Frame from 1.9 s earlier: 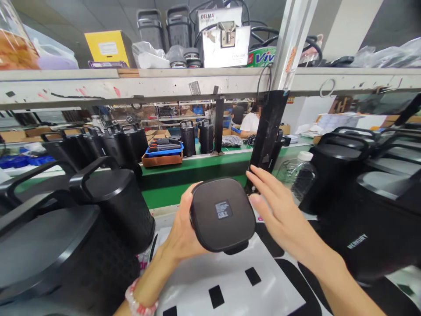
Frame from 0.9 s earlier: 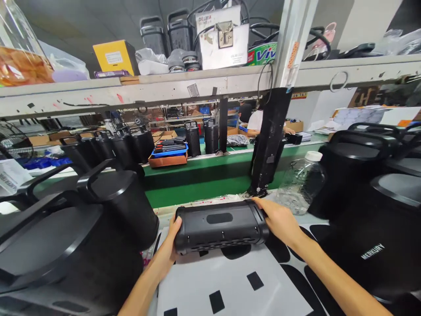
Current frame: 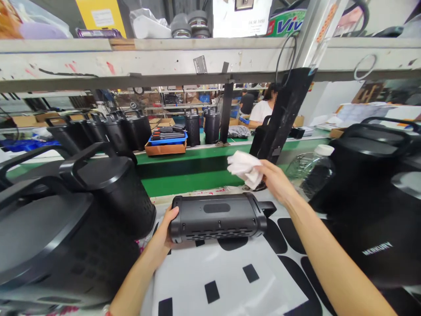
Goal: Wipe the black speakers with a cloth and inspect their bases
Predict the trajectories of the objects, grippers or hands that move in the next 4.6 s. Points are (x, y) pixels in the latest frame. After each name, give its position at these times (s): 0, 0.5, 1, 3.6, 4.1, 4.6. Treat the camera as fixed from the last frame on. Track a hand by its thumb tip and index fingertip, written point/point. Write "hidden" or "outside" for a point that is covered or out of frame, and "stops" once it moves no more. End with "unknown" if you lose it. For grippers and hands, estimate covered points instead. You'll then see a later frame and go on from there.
black speaker with handle: (218, 218) (210, 221) (220, 223) (234, 226) (231, 229) (234, 234)
white cloth: (245, 169) (233, 196) (267, 215) hidden (240, 194) (246, 216)
left hand: (178, 208)/(183, 209) (177, 208)/(179, 205) (196, 236)/(180, 199) (205, 270)/(193, 206) (209, 268)/(194, 207) (203, 259)/(190, 207)
right hand: (252, 171)/(248, 171) (235, 216)/(221, 205) (269, 211)/(266, 196) unknown

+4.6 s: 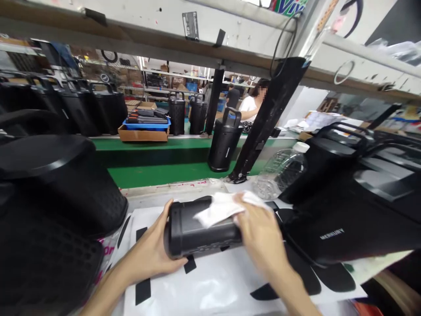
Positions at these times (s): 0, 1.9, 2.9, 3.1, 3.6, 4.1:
black speaker with handle: (214, 226) (224, 234) (222, 198) (219, 201) (199, 187) (218, 189)
white cloth: (227, 208) hidden (331, 137) (223, 170) (267, 176) (233, 150)
left hand: (180, 254)/(169, 199) (175, 257)/(185, 225) (218, 210)/(192, 145) (217, 200)/(188, 143) (206, 178)/(161, 139) (225, 205)/(177, 153)

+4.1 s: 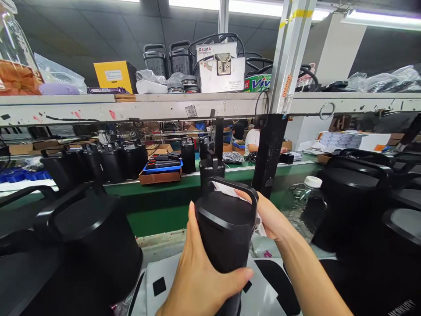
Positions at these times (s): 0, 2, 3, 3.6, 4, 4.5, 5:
black speaker with handle: (224, 246) (191, 235) (50, 215) hidden hidden hidden hidden
black speaker with handle: (212, 173) (212, 173) (212, 173) (213, 170) (198, 198) (176, 239) (177, 236)
white cloth: hidden hidden (141, 157) (283, 166) (238, 228) (295, 269) (295, 269)
left hand: (237, 261)/(188, 202) (127, 196)/(123, 181) unknown
right hand: (232, 190)/(229, 198) (278, 178)/(271, 191) (162, 164)/(166, 163) (291, 141)/(302, 154) (253, 210)/(256, 220) (217, 260)/(203, 259) (216, 256)/(203, 257)

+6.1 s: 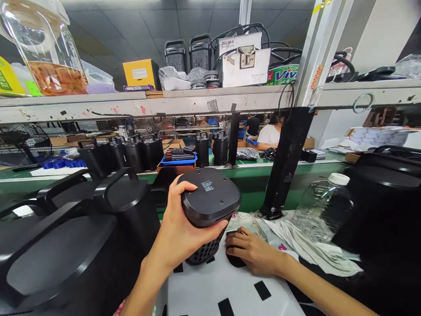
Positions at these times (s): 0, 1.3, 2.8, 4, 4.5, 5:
black speaker with handle: (208, 215) (249, 239) (260, 254) (261, 259) stops
black rounded adhesive pad: (238, 252) (339, 207) (276, 260) (274, 263) stops
left hand: (218, 218)/(195, 190) (250, 288)/(214, 192) outside/(228, 201) (261, 312)/(231, 205) outside/(232, 205) outside/(232, 205)
right hand: (238, 255)/(226, 257) (357, 212)/(378, 209) (284, 238)/(311, 253) (281, 238)/(312, 258) (280, 240)/(310, 256) (279, 237)/(309, 255)

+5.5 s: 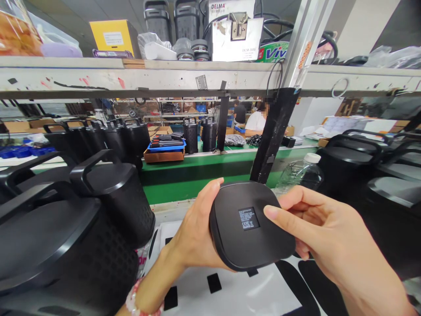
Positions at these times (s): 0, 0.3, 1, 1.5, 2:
black speaker with handle: (245, 226) (245, 224) (246, 225) (243, 223) (235, 222)
black rounded adhesive pad: (253, 224) (254, 222) (251, 224) (246, 222) (235, 222)
left hand: (248, 272)/(223, 184) (247, 266)/(246, 219) (246, 267)/(221, 192) (238, 264)/(214, 188) (229, 255)/(206, 186)
right hand: (261, 204)/(280, 218) (262, 202)/(281, 214) (265, 189)/(281, 214) (261, 215)/(249, 178) (268, 219)/(254, 183)

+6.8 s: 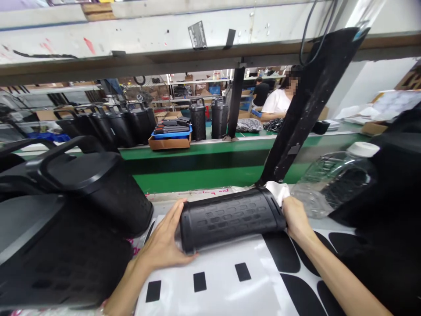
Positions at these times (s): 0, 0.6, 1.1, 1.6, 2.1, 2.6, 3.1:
black speaker with handle: (232, 219) (227, 216) (229, 217) (230, 218) (224, 218) (213, 216) hidden
white cloth: (278, 192) (248, 207) (220, 214) (284, 192) (282, 196) (297, 205) outside
left hand: (193, 250)/(183, 198) (196, 253)/(179, 195) (195, 252)/(181, 197) (194, 249)/(181, 196) (193, 242)/(174, 196) (183, 213)/(171, 191) unknown
right hand: (277, 189)/(280, 204) (231, 229)/(218, 207) (216, 229)/(200, 211) (282, 186)/(280, 193) (278, 183)/(272, 190) (305, 184)/(306, 197) (365, 149)/(368, 127)

